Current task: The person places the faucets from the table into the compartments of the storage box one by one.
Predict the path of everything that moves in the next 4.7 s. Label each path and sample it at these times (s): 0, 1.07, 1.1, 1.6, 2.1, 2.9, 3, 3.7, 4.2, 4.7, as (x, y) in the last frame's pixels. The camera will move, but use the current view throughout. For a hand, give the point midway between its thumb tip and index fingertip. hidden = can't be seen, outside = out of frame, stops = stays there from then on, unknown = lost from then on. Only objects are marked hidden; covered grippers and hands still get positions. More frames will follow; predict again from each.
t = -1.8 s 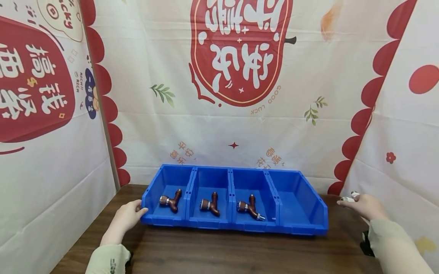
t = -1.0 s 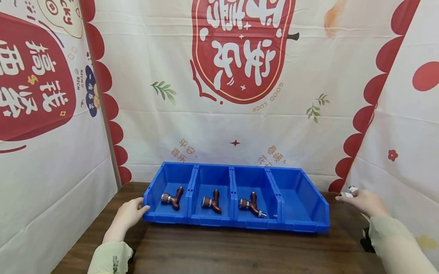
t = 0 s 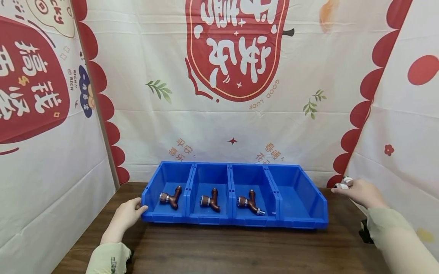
white plastic faucet: (345, 184) (342, 183) (342, 183) (341, 181) (338, 180) (332, 177) (330, 177) (326, 177) stops
right hand: (348, 191) (345, 189) (345, 189) (343, 187) (341, 185) (334, 182) (333, 182) (328, 184) (328, 182) (326, 182)

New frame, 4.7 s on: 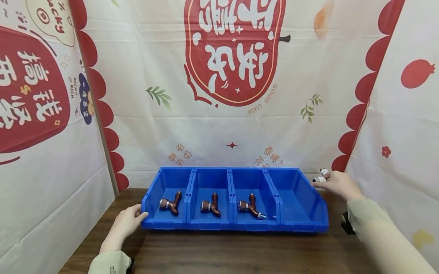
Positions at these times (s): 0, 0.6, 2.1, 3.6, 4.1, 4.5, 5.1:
white plastic faucet: (322, 177) (321, 178) (312, 175) (302, 173) (300, 174) stops
right hand: (325, 184) (324, 184) (314, 181) (304, 179) (303, 178) stops

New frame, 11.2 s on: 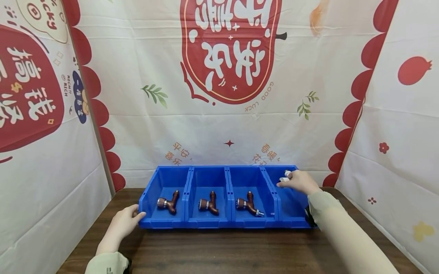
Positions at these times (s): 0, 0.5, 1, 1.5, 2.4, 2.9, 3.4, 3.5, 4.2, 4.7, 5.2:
white plastic faucet: (286, 178) (286, 178) (285, 179) (285, 181) (284, 182) (284, 183) (284, 184) (283, 184) (283, 186) stops
right hand: (289, 182) (288, 184) (288, 185) (289, 186) (287, 188) (286, 190) (286, 192) (287, 193) (287, 194) stops

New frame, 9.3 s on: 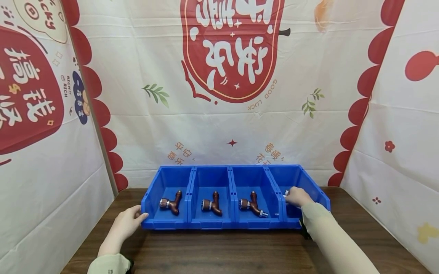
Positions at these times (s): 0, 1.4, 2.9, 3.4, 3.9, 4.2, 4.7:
white plastic faucet: (287, 194) (286, 194) (287, 195) (290, 200) (293, 204) stops

